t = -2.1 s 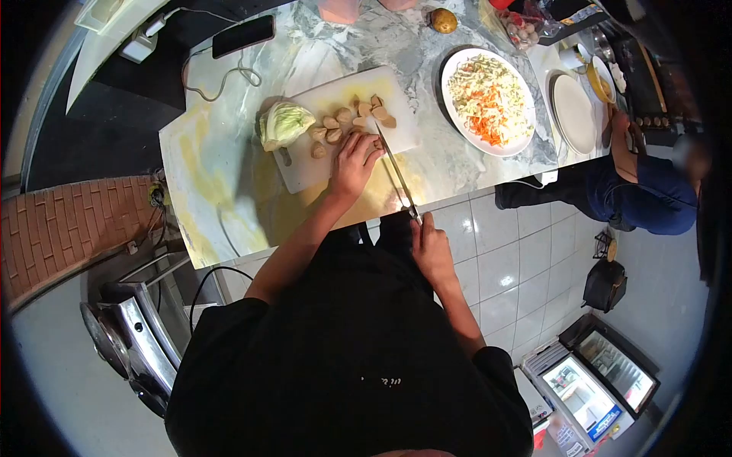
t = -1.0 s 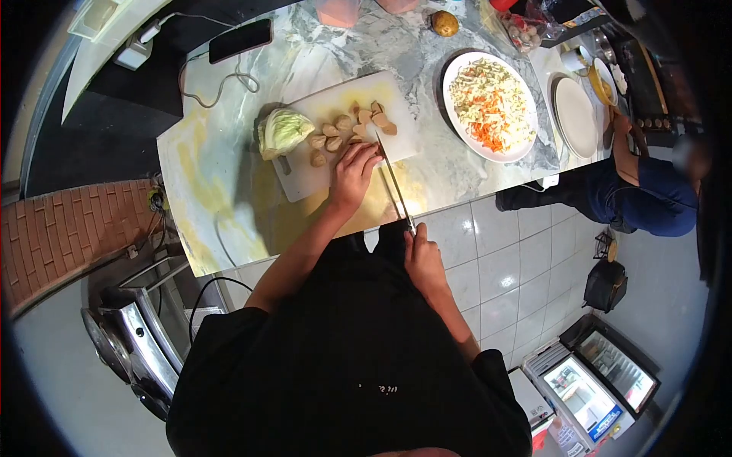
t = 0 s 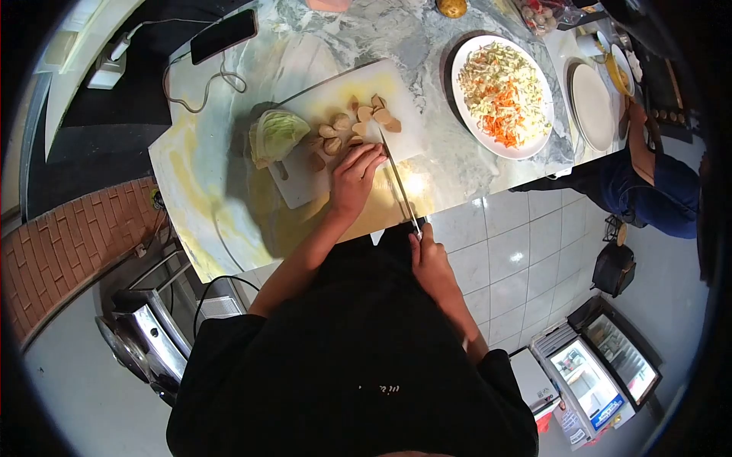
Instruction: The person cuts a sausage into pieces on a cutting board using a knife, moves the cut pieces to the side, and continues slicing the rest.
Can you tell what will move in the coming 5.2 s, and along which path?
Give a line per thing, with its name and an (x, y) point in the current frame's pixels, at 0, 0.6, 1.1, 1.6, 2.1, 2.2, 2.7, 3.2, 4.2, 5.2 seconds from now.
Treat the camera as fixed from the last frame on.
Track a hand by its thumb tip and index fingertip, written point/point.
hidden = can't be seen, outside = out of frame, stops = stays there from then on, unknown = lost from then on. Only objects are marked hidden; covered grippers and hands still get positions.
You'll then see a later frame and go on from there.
right hand: (412, 237)/(422, 230) (410, 234)/(421, 233) (409, 229)/(422, 227) (415, 224)/(426, 221) (427, 235)/(435, 240) (430, 238)/(436, 244) (421, 231)/(426, 232) (424, 225)/(424, 238) (417, 227)/(421, 235) (418, 224)/(421, 233)

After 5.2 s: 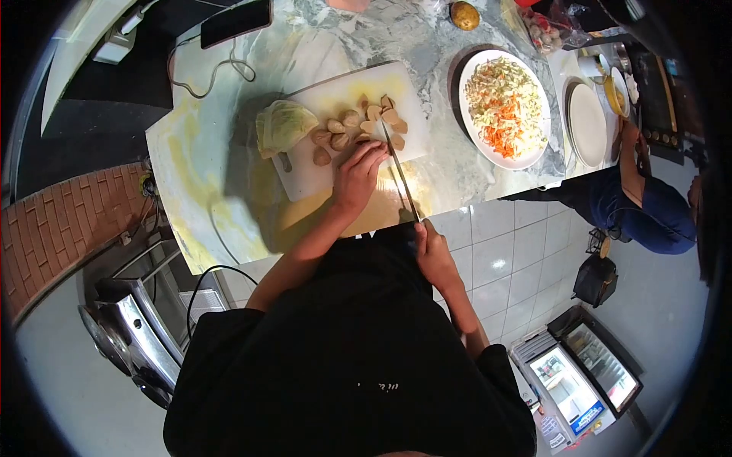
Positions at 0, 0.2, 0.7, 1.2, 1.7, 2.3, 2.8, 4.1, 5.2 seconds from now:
long kitchen knife: (404, 181) (403, 182) (404, 181) (402, 177) (401, 175) (403, 184) (403, 178) (407, 197) (400, 179)
right hand: (418, 225)/(419, 234) (417, 223)/(419, 232) (417, 221)/(421, 228) (415, 219)/(419, 220) (413, 218)/(419, 221) (418, 221)/(417, 230) (422, 204)/(410, 221) (420, 237)/(420, 243) (413, 215)/(408, 213)

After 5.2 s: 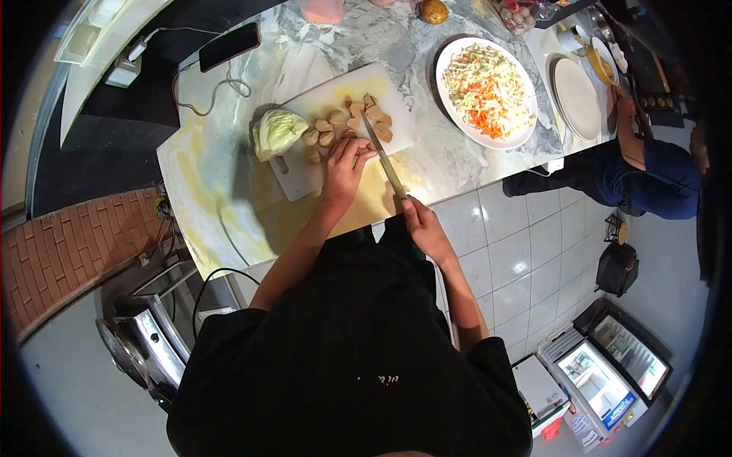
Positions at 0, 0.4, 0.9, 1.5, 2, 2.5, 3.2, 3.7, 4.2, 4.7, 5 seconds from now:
light brown sausage piece: (368, 146) (368, 144) (368, 144) (366, 144) (366, 143) (362, 141) stops

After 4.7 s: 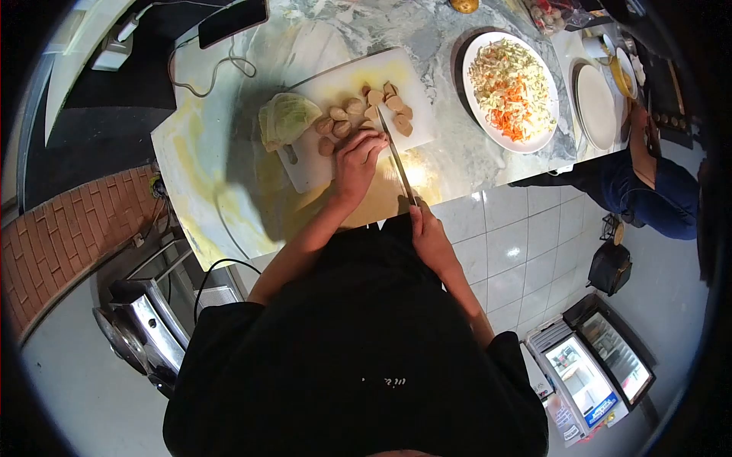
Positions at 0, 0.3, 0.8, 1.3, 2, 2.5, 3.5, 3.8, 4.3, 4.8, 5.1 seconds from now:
long kitchen knife: (401, 169) (399, 169) (404, 168) (405, 167) (424, 165) (414, 185) (407, 175) (406, 175) (397, 176) (401, 179) (404, 179)
light brown sausage piece: (325, 126) (325, 126) (325, 126) (325, 126) (325, 126) (325, 126) hidden hidden (375, 144) stops
left hand: (383, 143)/(383, 139) (384, 144)/(382, 136) (391, 147)/(386, 133) (395, 148)/(388, 132) (392, 144)/(389, 132) (370, 151)/(364, 135) (366, 136)/(361, 120) (375, 145)/(374, 132) (378, 151)/(375, 138) stops
right hand: (414, 207)/(413, 205) (409, 208)/(412, 204) (419, 203)/(417, 200) (420, 204)/(420, 202) (438, 207)/(437, 216) (433, 228)/(435, 240) (425, 222)/(425, 236) (422, 220)/(422, 233) (415, 217)/(414, 228) (416, 222)/(414, 233) (417, 224)/(417, 234)

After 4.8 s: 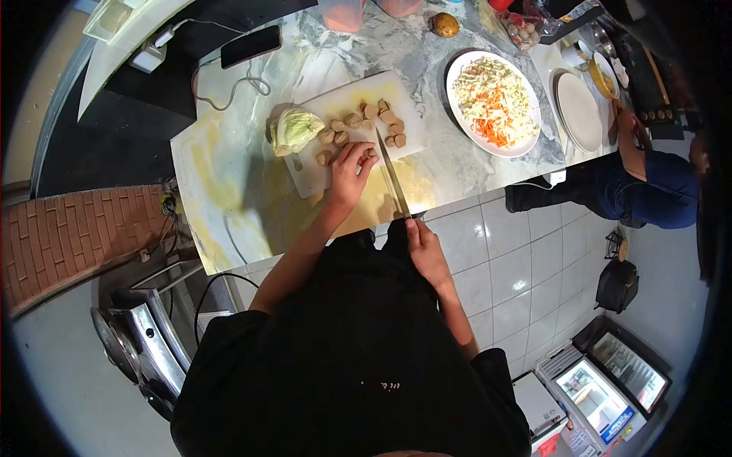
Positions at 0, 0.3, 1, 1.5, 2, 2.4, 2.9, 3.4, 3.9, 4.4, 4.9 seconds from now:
right hand: (410, 220)/(409, 233) (410, 219)/(411, 232) (404, 223)/(408, 234) (397, 226)/(403, 232) (399, 224)/(404, 229) (400, 223)/(404, 230) (400, 223)/(405, 225) (400, 220)/(407, 220) (402, 217)/(408, 217) (403, 215)/(408, 213) (402, 211)/(408, 210)

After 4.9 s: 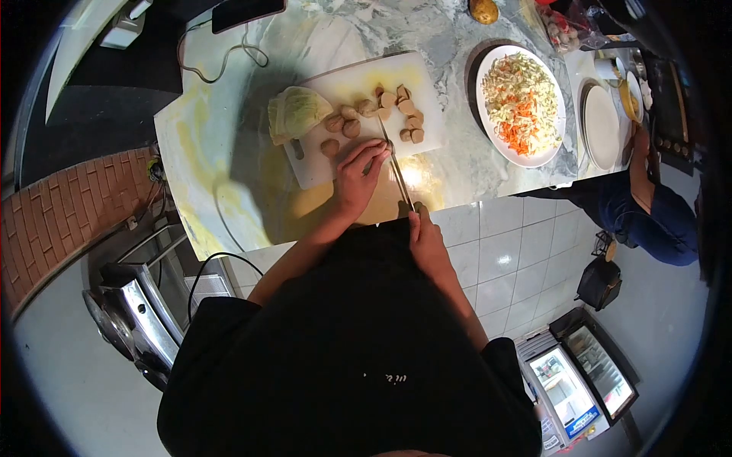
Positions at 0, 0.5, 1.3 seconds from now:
right hand: (411, 214)/(416, 210) (420, 210)/(425, 209) (415, 225)/(423, 224)

